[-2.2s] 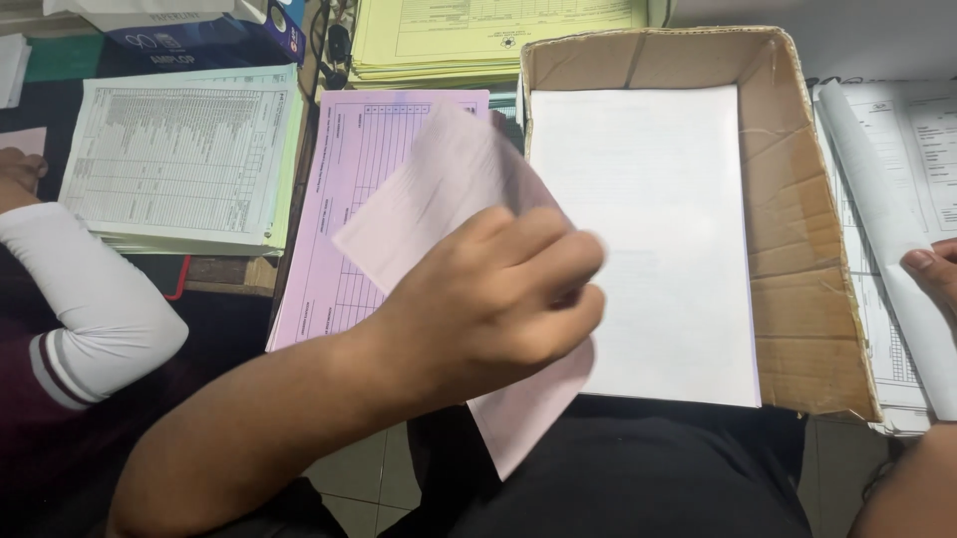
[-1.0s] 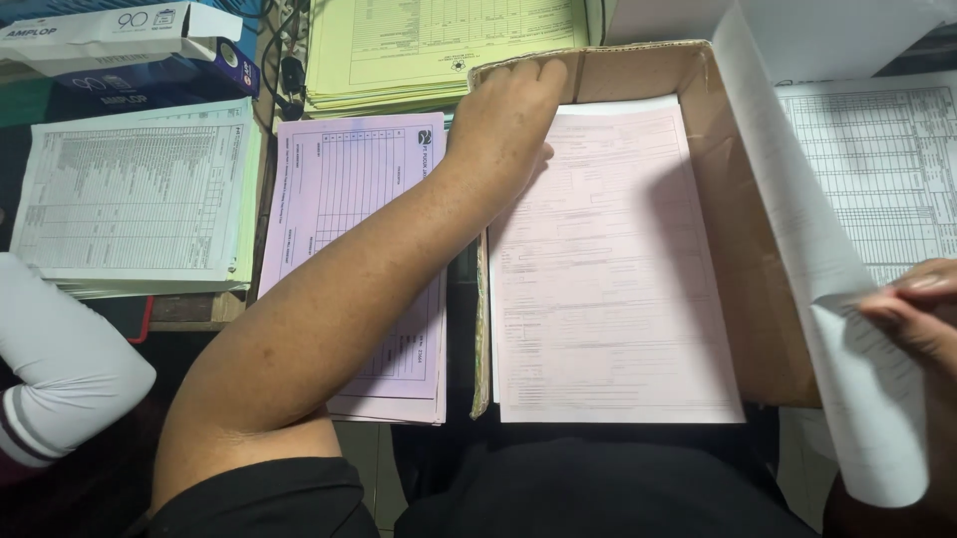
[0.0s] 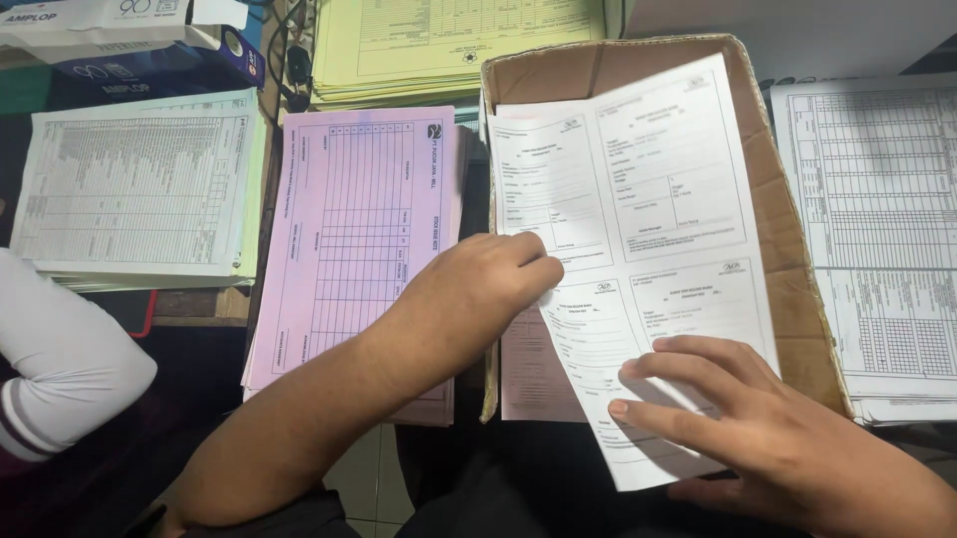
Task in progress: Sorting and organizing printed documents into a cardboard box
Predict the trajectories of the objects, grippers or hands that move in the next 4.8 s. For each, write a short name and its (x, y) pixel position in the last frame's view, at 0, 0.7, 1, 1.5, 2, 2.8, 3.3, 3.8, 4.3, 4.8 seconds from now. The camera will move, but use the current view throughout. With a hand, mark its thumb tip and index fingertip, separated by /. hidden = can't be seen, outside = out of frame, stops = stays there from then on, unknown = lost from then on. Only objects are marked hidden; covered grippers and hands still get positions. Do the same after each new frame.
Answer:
open cardboard box: (655, 227) (655, 227) (655, 227) (634, 221) (653, 224) (637, 229) stops
white four-panel form sheet: (628, 269) (602, 257) (600, 241) stops
purple table form sheet: (359, 251) (359, 251) (359, 251) (359, 251) (359, 251) (359, 251) (346, 268) (345, 269) (337, 262) (325, 260)
white dense table form sheet: (890, 239) (890, 239) (890, 239) (890, 239) (890, 239) (880, 229) (835, 226) stops
left hand: (513, 284)/(524, 290) (486, 375)/(533, 341) (481, 377)/(490, 325) (531, 390)/(482, 267) (541, 381)/(526, 293) (426, 311)/(416, 286) (444, 316)/(413, 287) (409, 320)/(401, 291) (400, 309)/(389, 316) (394, 306)/(374, 301)
right hand: (671, 477)/(614, 410) (624, 440)/(575, 383) (625, 435)/(588, 363) (846, 313)/(802, 243) (818, 282)/(849, 241) (850, 251)/(867, 257) (845, 252)/(858, 264) (847, 247)/(860, 267) unknown

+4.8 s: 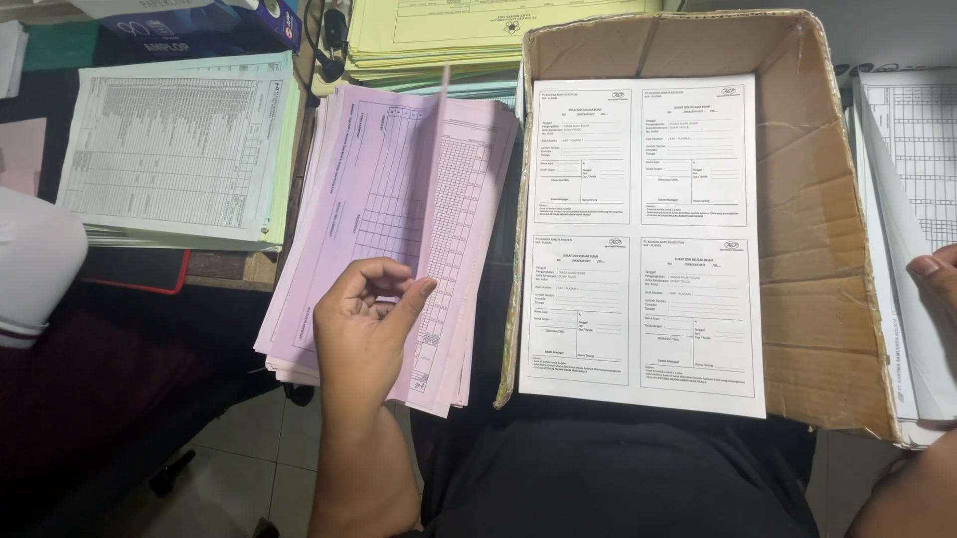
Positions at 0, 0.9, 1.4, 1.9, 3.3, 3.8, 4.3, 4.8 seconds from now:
purple table form sheet: (366, 232) (630, 280) (638, 288) (650, 256) (564, 227) hidden hidden hidden
white dense table form sheet: (915, 232) outside outside (842, 285) (666, 262) (647, 245) stops
left hand: (431, 283)/(411, 277) (726, 496)/(774, 359) (590, 433)/(650, 393) (638, 409)/(666, 371) (607, 433)/(532, 273) (503, 450)/(479, 355) (516, 366)/(499, 257) (558, 410)/(534, 271)
right hand: (919, 256)/(931, 275) (929, 259)/(943, 265) outside (923, 413)/(903, 408) (687, 445)/(680, 437) (656, 429)/(640, 373) outside (923, 330)/(841, 208)

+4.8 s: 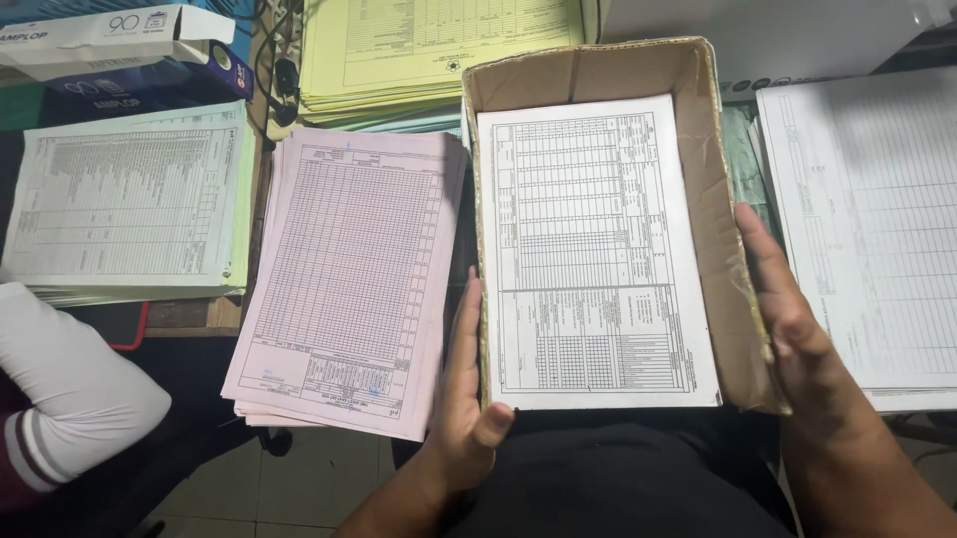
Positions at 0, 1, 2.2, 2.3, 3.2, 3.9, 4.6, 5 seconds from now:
white lined form sheet: (875, 232) (875, 232) (862, 227) (841, 233) (824, 227) stops
left hand: (503, 411)/(480, 285) (572, 412)/(559, 346) (412, 342)/(390, 309) (432, 342)/(395, 303) (445, 329)/(416, 298) (413, 329)/(406, 308) (393, 320)/(395, 294) (402, 319)/(396, 302)
right hand: (810, 301)/(744, 203) (801, 274)/(836, 237) (840, 255)/(842, 257) stops

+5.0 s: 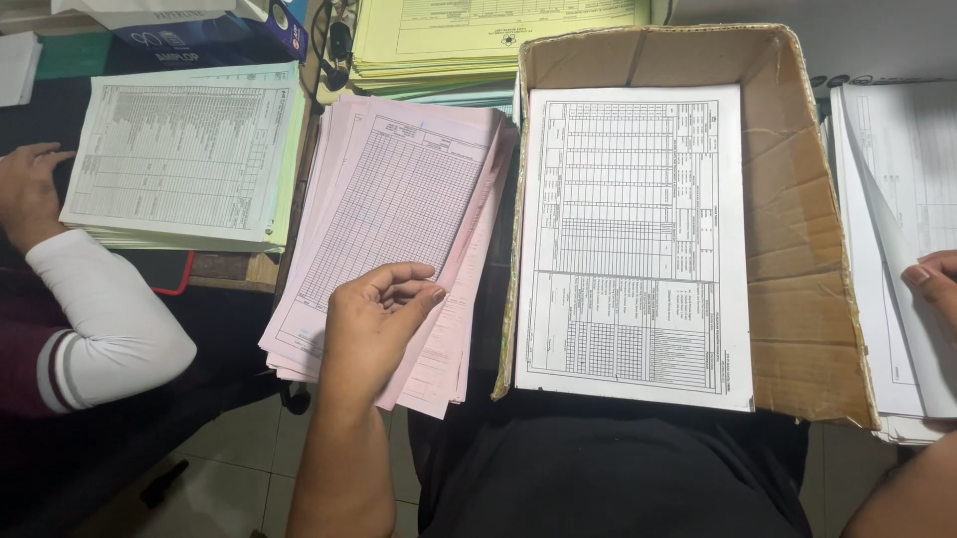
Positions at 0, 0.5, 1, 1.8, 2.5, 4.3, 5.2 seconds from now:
pink grid form sheet: (383, 244) (384, 242) (379, 242) (380, 243) (395, 240) (644, 249) (548, 265)
white lined form sheet: (909, 239) (911, 240) (910, 240) (910, 241) (908, 243) (885, 279) (652, 247)
left hand: (441, 291)/(436, 274) (449, 295)/(433, 285) (432, 274)/(432, 269) (431, 277)/(417, 269) (398, 262)/(396, 253) (660, 459)/(683, 419) (628, 417)/(567, 299)
right hand: (912, 269)/(915, 276) (913, 268)/(916, 278) (914, 269)/(916, 276) (911, 269)/(914, 277) (909, 269)/(912, 278) (933, 410)/(894, 432) (659, 474)/(620, 358)

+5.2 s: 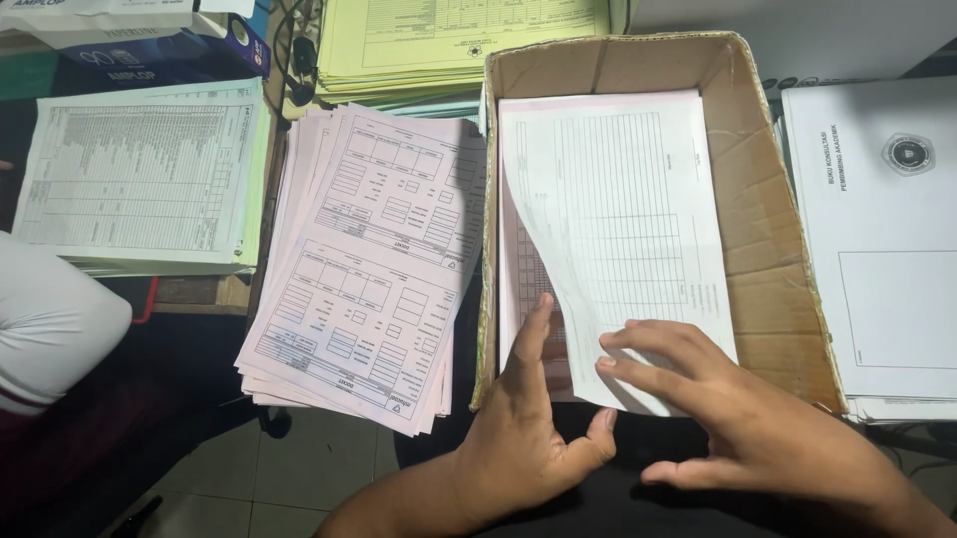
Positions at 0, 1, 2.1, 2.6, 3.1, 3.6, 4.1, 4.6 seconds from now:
white cover sheet with emblem: (890, 236) (890, 236) (890, 236) (943, 231) (945, 229) (940, 227) (932, 229) (923, 237)
left hand: (609, 421)/(544, 309) (518, 402)/(476, 279) (579, 407)/(468, 364) (579, 412)/(474, 356) (577, 409)/(480, 349) (561, 434)/(474, 338) (546, 432)/(481, 330) (543, 428)/(483, 327)
right hand: (642, 475)/(598, 364) (820, 306)/(781, 230) (810, 276)/(849, 260) (852, 285)/(851, 273) (877, 300)/(881, 280) (862, 289)/(893, 279) (853, 298)/(845, 289) outside

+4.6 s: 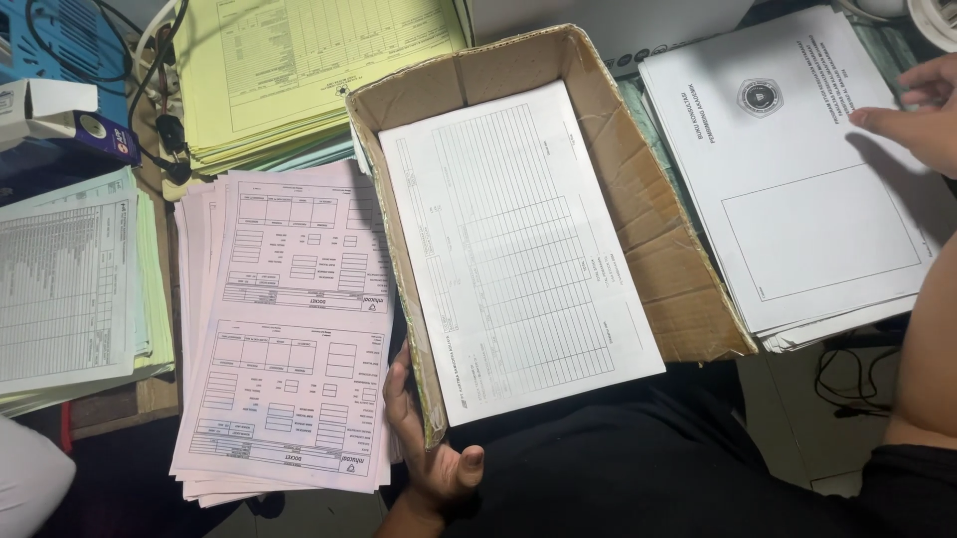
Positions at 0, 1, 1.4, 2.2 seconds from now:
right hand: (849, 116)/(893, 90) (840, 128)/(890, 101) (854, 105)/(889, 94) (883, 101)/(905, 55)

